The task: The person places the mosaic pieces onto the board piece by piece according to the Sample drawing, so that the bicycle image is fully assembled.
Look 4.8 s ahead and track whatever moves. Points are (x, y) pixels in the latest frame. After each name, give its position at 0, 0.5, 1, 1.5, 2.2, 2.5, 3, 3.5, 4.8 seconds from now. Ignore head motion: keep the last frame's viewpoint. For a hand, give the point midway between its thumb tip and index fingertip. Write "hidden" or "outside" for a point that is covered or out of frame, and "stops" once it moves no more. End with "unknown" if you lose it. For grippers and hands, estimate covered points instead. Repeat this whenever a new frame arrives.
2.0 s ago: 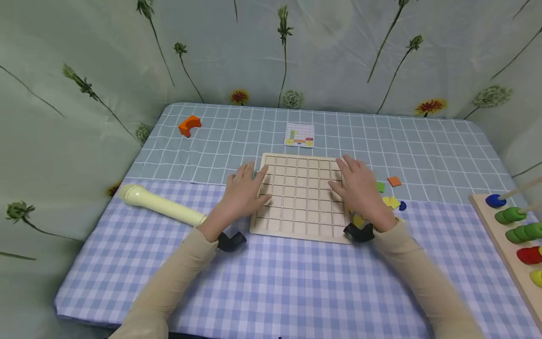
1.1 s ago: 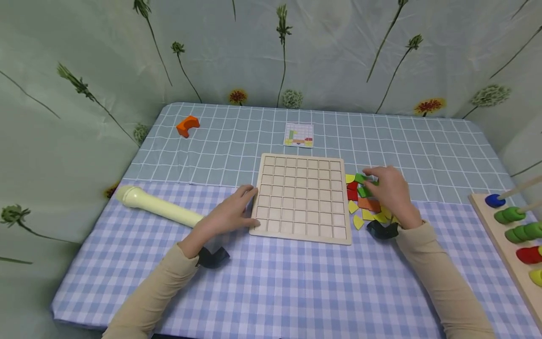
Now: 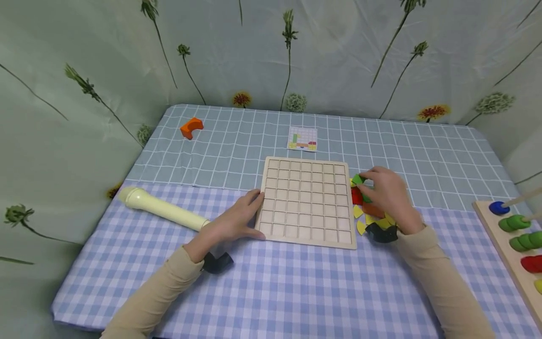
green square tile: (357, 180) (330, 178) (305, 184) (294, 184) (284, 183) stops
right hand: (359, 182) (330, 180) (304, 184) (292, 185) (281, 183) (296, 182) (339, 187) (366, 194) (371, 197)

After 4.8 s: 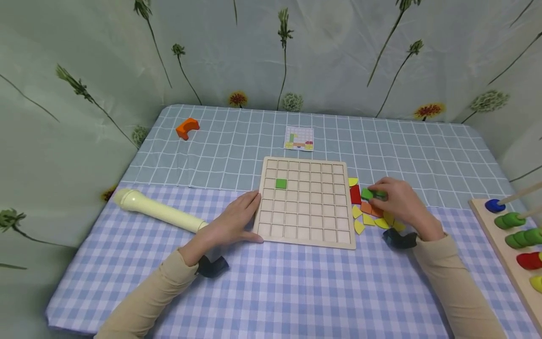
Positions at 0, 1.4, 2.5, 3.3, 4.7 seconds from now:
green square tile: (367, 194) (299, 194) (280, 193) stops
right hand: (368, 196) (299, 194) (280, 193) (333, 184) (380, 190)

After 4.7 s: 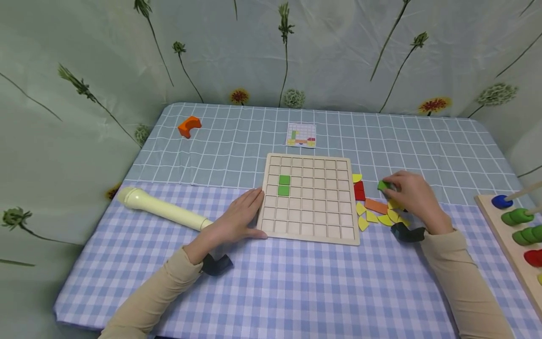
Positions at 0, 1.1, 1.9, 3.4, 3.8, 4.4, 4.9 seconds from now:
green square tile: (383, 186) (346, 186) (299, 198) (284, 200) stops
right hand: (383, 187) (345, 187) (296, 200) (302, 191) (335, 180) (359, 177) (356, 173)

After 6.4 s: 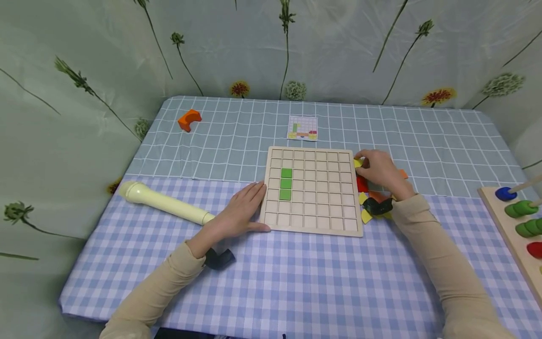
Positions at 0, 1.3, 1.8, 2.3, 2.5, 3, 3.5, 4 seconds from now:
yellow quarter-circle tile: (357, 163) (360, 165) (359, 164) (351, 166) (342, 169) (320, 172) (305, 172) (300, 172)
right hand: (355, 163) (358, 166) (358, 164) (349, 167) (340, 169) (317, 174) (303, 175) (295, 174)

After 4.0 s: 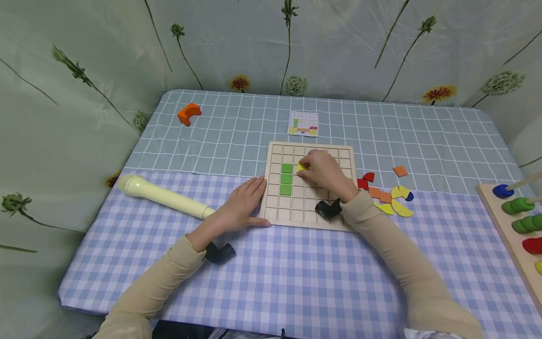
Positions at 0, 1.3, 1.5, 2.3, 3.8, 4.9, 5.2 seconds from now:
yellow quarter-circle tile: hidden hidden hidden (363, 197) (359, 194) (296, 199) (288, 200)
right hand: (296, 170) (341, 180) (354, 184) (361, 199) (359, 197) (295, 201) (286, 202)

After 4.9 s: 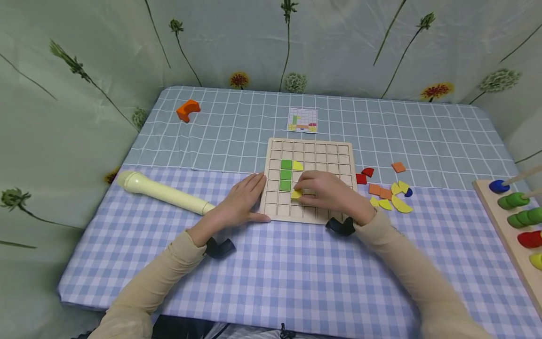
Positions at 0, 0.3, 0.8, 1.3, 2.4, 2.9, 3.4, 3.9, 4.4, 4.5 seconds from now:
yellow quarter-circle tile: (296, 195) (287, 196) (276, 196) stops
right hand: (294, 197) (285, 198) (275, 196) (269, 198) (306, 199) (345, 199) (369, 205) (372, 206) stops

